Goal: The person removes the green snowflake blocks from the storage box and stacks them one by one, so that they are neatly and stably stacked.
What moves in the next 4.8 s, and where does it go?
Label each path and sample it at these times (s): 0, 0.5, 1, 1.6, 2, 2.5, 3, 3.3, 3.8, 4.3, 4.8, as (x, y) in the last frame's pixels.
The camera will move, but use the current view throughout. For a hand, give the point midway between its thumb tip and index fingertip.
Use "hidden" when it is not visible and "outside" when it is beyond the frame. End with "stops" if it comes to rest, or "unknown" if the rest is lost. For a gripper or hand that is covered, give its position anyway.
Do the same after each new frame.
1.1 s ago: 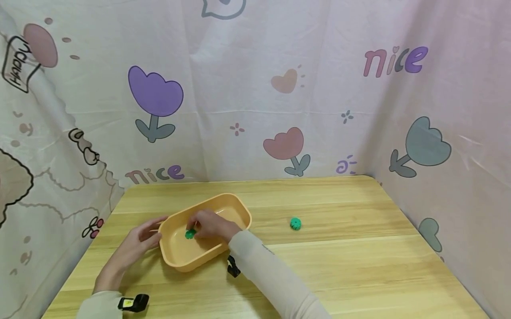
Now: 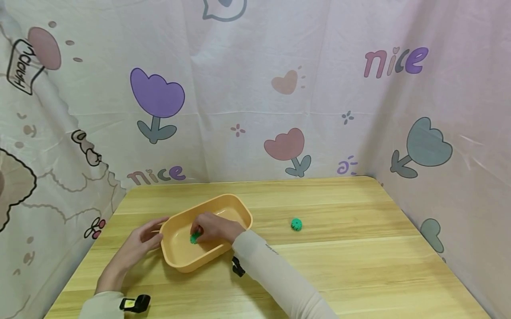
green snowflake block: (195, 237) (197, 237) (202, 237) (206, 234) (217, 222) (255, 213) (281, 212) (291, 215) (296, 219) stops
right hand: (186, 242) (190, 245) (198, 243) (199, 239) (211, 226) (248, 217) (276, 215) (285, 218) (291, 223) stops

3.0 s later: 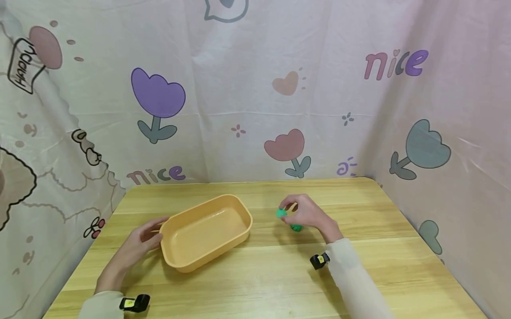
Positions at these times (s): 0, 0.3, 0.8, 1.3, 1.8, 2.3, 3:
green snowflake block: (281, 213) (291, 216) (296, 220) stops
right hand: (276, 216) (285, 219) (291, 224) stops

